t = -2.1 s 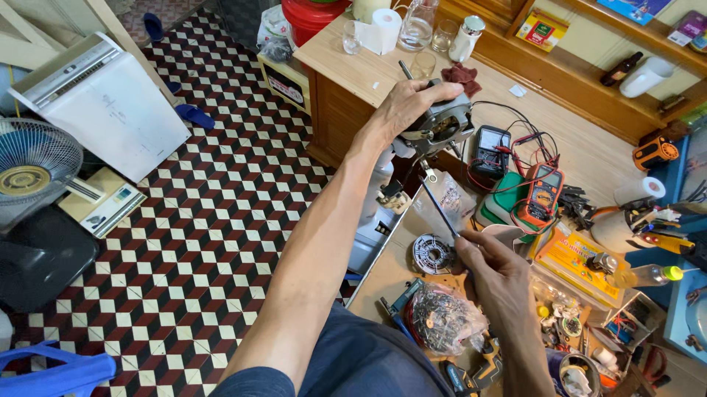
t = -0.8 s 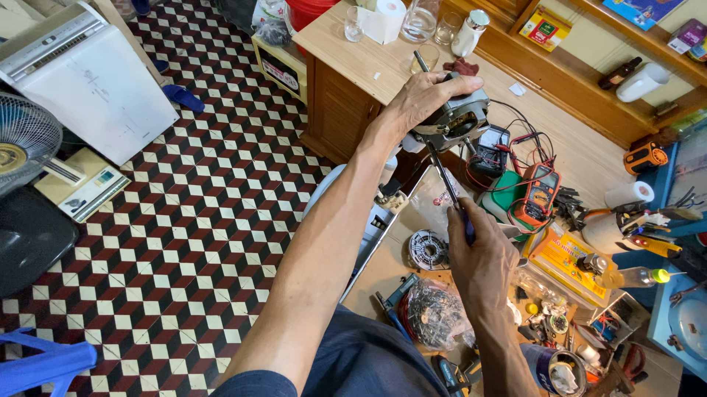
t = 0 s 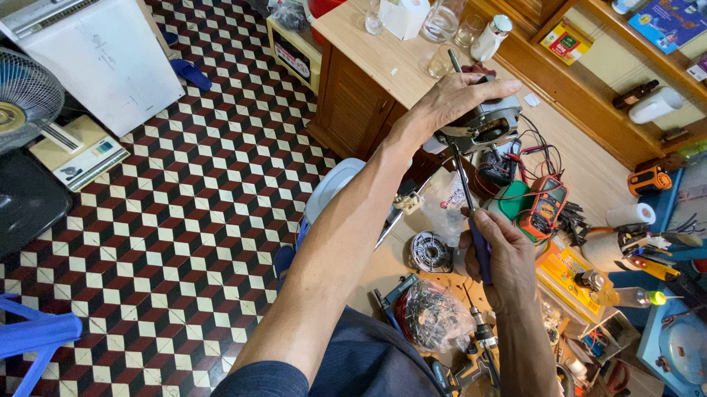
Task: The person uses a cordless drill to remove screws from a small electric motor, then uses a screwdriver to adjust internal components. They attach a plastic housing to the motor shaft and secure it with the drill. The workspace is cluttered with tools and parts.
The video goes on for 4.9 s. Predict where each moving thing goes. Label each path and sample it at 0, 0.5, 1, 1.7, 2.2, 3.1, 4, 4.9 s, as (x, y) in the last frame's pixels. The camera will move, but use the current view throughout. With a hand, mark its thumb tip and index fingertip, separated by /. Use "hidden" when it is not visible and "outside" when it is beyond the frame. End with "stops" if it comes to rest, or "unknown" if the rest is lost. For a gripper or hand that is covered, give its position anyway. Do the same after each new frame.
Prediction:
purple-handled screwdriver: (472, 214) (480, 203) (493, 198) (513, 185) (504, 309) (514, 267) hidden hidden
cream plastic gearbox housing with black capacitor: (407, 200) (407, 200) (407, 200) (407, 200) (407, 200) (405, 192) (496, 236) (486, 234)
left hand: (509, 88)/(501, 103) (508, 86)/(502, 98) (507, 83)/(501, 94) (492, 87)/(484, 93) (501, 80)/(492, 87) (503, 87)/(499, 96) (424, 167)/(427, 170) (438, 166)/(440, 165)
right hand: (483, 215)/(468, 215) (469, 224)/(475, 209) (470, 214)/(478, 203) (480, 203)/(483, 196) (488, 320)/(484, 329) (391, 194)/(418, 176) (474, 250)/(501, 225) (489, 247)/(490, 219)

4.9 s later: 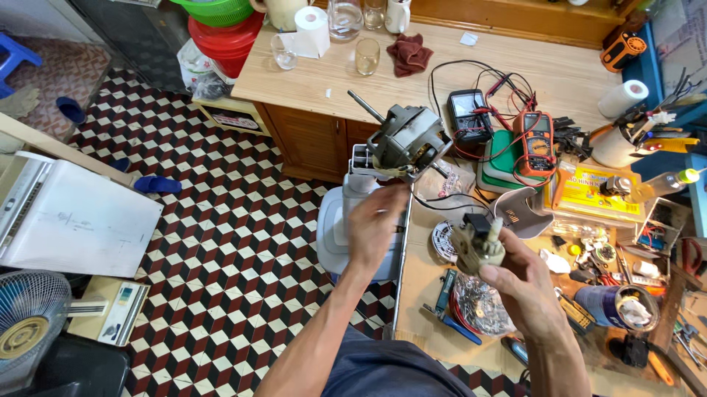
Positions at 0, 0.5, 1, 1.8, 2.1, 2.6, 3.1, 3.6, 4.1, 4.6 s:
grey fan motor on pedestal stand: (410, 140) (410, 140) (410, 140) (410, 140) (410, 140) (406, 146) (430, 173) (393, 150) (355, 121) (377, 136)
cream plastic gearbox housing with black capacitor: (478, 245) (436, 259) (441, 261) (345, 251) (323, 229) (410, 260) (456, 241) (438, 212) (407, 152) (441, 154)
left hand: (400, 198)/(402, 191) (438, 315)/(405, 260) (338, 143)/(330, 127) (281, 113)/(310, 102) (287, 238)/(298, 209) (340, 189)/(364, 134) (359, 194)/(416, 170) (365, 195)/(383, 142) (385, 169)/(342, 134) (401, 159)/(357, 135)
right hand: (486, 271)/(475, 226) (465, 278)/(432, 249) (472, 285)/(431, 251) (306, 246)/(359, 236) (286, 239)/(330, 224) (368, 256)/(410, 248) (415, 211)/(460, 198) (401, 190)/(437, 179) (400, 162)/(412, 147) (448, 150)/(438, 139)

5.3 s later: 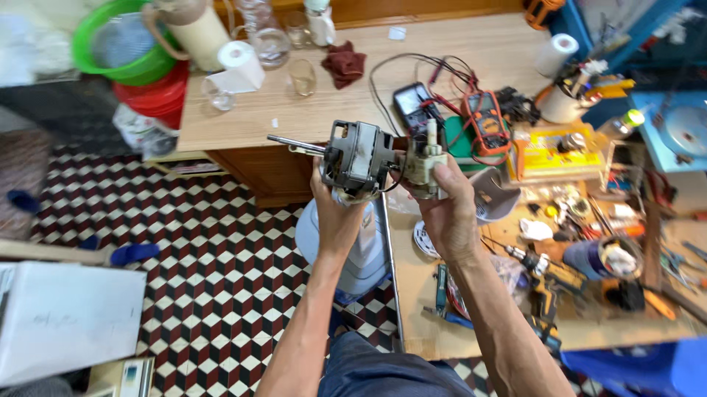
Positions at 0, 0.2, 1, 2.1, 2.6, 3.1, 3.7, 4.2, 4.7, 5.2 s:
grey fan motor on pedestal stand: (358, 157) (356, 147) (346, 141) (334, 143) (344, 140) (344, 138) (348, 142) (346, 142) (347, 135) (347, 135)
cream plastic gearbox housing with black capacitor: (425, 164) (444, 164) (435, 180) (418, 171) (438, 184) (431, 166) (415, 143) (410, 140) (422, 159) (427, 154)
left hand: (374, 188)/(318, 155) (282, 178)/(245, 159) (276, 110)/(281, 97) (280, 117)/(289, 111) (271, 107)/(295, 109) (272, 109)/(294, 112) (274, 112)/(297, 114) (272, 111)/(295, 112) (268, 172)/(275, 160) (402, 174)/(387, 140)
right hand: (441, 169)/(420, 146) (467, 160)/(440, 146) (455, 186)/(430, 170) (422, 195)/(421, 158) (456, 166)/(433, 174) (457, 153)/(431, 151) (415, 169)/(428, 118) (409, 164)/(422, 116) (434, 162)/(428, 138) (443, 158)/(431, 126)

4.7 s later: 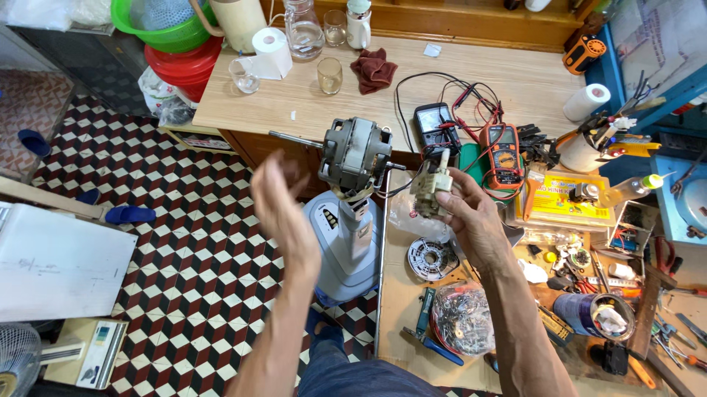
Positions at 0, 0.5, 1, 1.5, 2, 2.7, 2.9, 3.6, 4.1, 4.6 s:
grey fan motor on pedestal stand: (355, 153) (355, 153) (358, 150) (358, 153) (351, 158) (369, 156) (370, 154) (356, 156) (351, 159) (352, 151)
cream plastic gearbox housing with black capacitor: (432, 189) (437, 186) (421, 159) (405, 170) (386, 174) (378, 186) (378, 185) (383, 178) (382, 177) (375, 174)
left hand: (272, 169)/(284, 158) (408, 200)/(399, 163) (408, 203)/(394, 163) (364, 228)/(361, 211) (376, 208)/(307, 123) (382, 210)/(343, 122) (385, 206)/(341, 120) (364, 213)/(337, 119) (358, 196)/(335, 121) (370, 202)/(327, 127)
right hand: (443, 195)/(443, 169) (451, 195)/(448, 159) (424, 177)/(430, 138) (400, 198)/(426, 148) (377, 205)/(414, 157) (372, 210)/(411, 169) (366, 209)/(413, 164) (375, 198)/(411, 153) (370, 198)/(407, 153) (370, 204)/(410, 160)

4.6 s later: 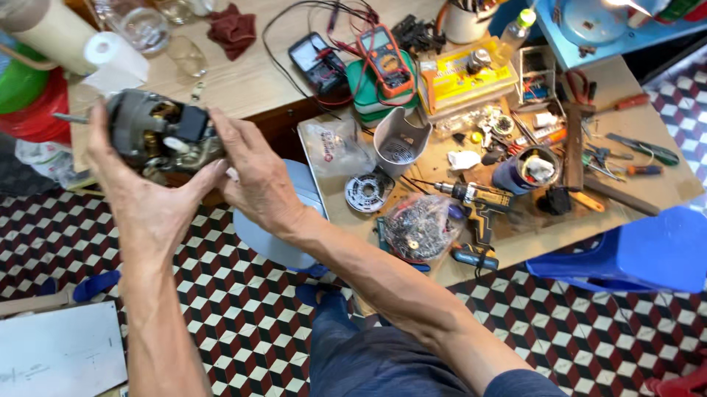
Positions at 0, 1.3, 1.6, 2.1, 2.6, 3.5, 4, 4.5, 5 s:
grey fan motor on pedestal stand: (146, 129) (141, 128) (157, 125) (159, 129) (128, 136) stops
cream plastic gearbox housing with black capacitor: (196, 141) (194, 144) (206, 143) (206, 146) (173, 153) (172, 162) (167, 168) (162, 172) (163, 176)
small metal screw: hidden hidden (446, 164) hidden hidden (217, 134) (176, 136) (179, 149) (183, 155)
left hand: (215, 171)/(99, 116) (213, 159)/(87, 119) (220, 158)/(107, 109) (224, 165)/(113, 113) (183, 171)/(94, 113) (160, 174)/(90, 117) (160, 180)/(91, 122) (155, 183)/(82, 122) (159, 186)/(82, 123)
right hand: (217, 172)/(213, 110) (423, 171)/(426, 168) (443, 161)/(450, 164) (250, 150)/(252, 149) (217, 174)/(211, 165) (226, 143)/(226, 138) (187, 139)/(180, 134) (190, 154)/(181, 150) (193, 155)/(189, 154)

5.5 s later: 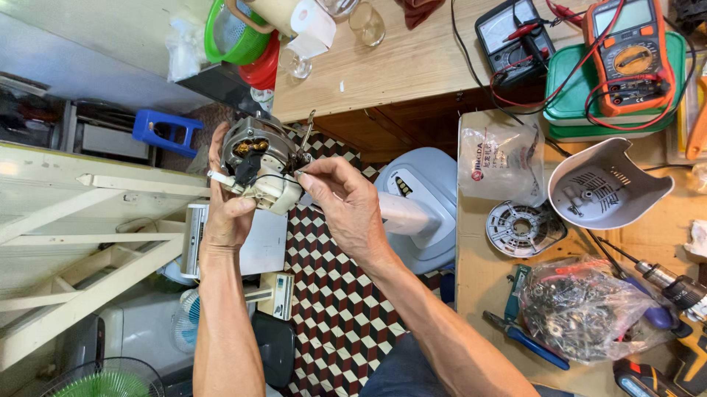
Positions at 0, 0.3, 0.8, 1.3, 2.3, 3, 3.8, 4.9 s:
grey fan motor on pedestal stand: (256, 149) (261, 144) (256, 146) (239, 133) (247, 136) (242, 133) (227, 141) (232, 142)
cream plastic gearbox housing with black capacitor: (268, 185) (275, 182) (286, 172) (280, 159) (291, 157) (286, 158) (268, 169) (274, 169)
small metal screw: (296, 173) (292, 163) (321, 163) (275, 204) hidden hidden hidden hidden
left hand: (257, 202)/(225, 124) (259, 199)/(231, 123) (271, 188)/(237, 116) (259, 181)/(225, 95) (275, 177)/(235, 98) (270, 179)/(234, 99) (251, 184)/(224, 105) (217, 166)/(220, 106)
right hand: (305, 181)/(303, 174) (298, 170)/(295, 164) (328, 174)/(330, 161) (281, 215)/(282, 203) (293, 182)/(298, 170) (283, 179)/(290, 167) (248, 194)/(255, 190) (271, 187)/(262, 191)

